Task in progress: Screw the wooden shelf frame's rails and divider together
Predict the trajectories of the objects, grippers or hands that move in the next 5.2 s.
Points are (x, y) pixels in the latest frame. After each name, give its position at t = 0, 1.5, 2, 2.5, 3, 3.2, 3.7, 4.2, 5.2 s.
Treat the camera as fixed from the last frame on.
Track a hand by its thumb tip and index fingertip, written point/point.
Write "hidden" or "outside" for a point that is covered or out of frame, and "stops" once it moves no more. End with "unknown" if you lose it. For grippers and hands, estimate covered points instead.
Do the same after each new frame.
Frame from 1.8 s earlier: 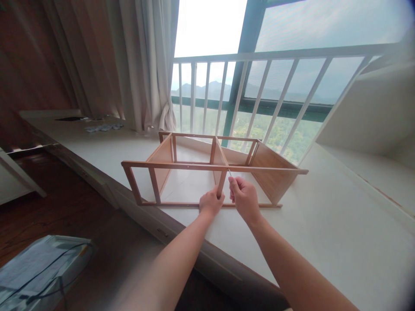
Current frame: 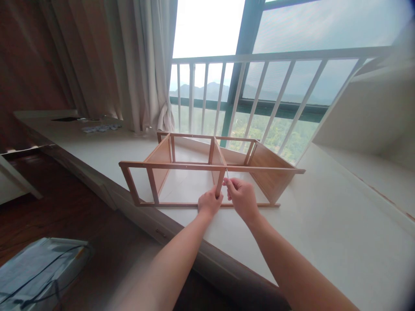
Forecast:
right hand: (226, 179)/(224, 189) (229, 175)/(227, 178) (230, 175)/(227, 179) (227, 176)/(226, 190) (228, 174)/(226, 188) (229, 173)/(227, 180) (229, 173)/(230, 187) (227, 175)/(228, 190) (229, 173)/(230, 185)

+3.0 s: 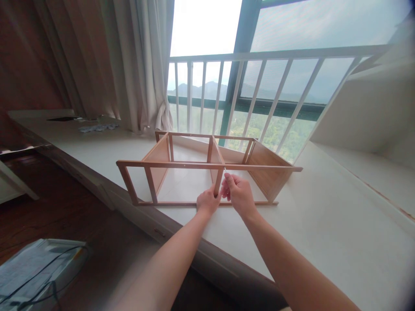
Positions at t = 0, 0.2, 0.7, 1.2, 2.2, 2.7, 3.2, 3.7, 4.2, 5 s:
right hand: (226, 173)/(224, 186) (227, 171)/(225, 178) (227, 171)/(228, 185) (225, 173)/(226, 189) (227, 172)/(228, 184) (225, 172)/(224, 186) (227, 172)/(228, 180) (226, 174)/(223, 184) (227, 173)/(226, 185) (226, 165)/(227, 178)

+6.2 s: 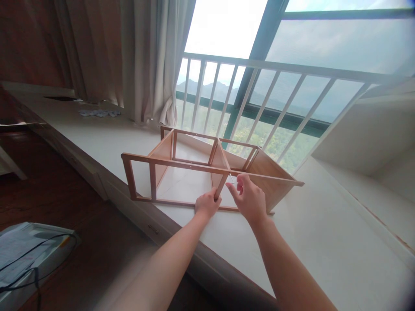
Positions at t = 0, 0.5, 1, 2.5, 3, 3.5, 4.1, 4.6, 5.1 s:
right hand: (228, 184)/(237, 184) (237, 179)/(233, 193) (233, 181)/(232, 190) (231, 180)/(232, 193) (232, 178)/(230, 195) (234, 178)/(231, 191) (230, 184)/(229, 193) (231, 180)/(229, 196) (232, 179)/(233, 192)

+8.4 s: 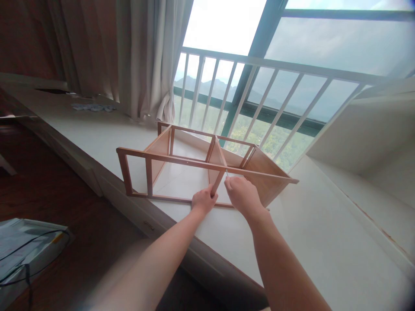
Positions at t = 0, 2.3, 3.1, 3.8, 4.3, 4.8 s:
small metal hex key: (227, 174) (233, 184) hidden hidden hidden hidden
right hand: (229, 179)/(230, 192) (233, 189)/(225, 171) outside outside outside outside

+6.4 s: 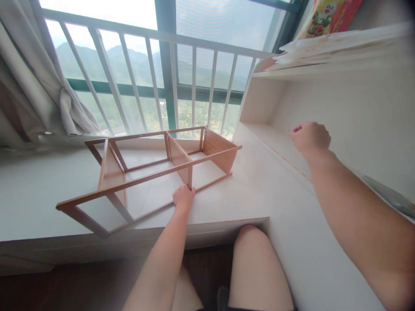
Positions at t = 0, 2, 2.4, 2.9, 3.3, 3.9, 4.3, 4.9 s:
wooden shelf frame: (175, 164) (174, 163) (174, 163) (174, 165) (174, 167) (176, 179) (177, 181) (177, 184)
small screw: hidden (191, 194) (190, 195) (189, 197) (190, 199) (190, 220) (189, 228) (184, 232)
left hand: (193, 188)/(188, 190) (189, 185)/(182, 192) (188, 186)/(183, 192) (187, 189)/(183, 195) (187, 191)/(184, 197) (187, 211)/(183, 217) (189, 216)/(182, 225) (166, 247)/(169, 249)
right hand: (292, 133)/(296, 133) (193, 196)/(192, 198) (192, 196)/(192, 198) (192, 199)/(192, 200) (192, 200)/(191, 201) (190, 222)/(192, 226) (187, 227)/(187, 235) (188, 228)/(182, 234)

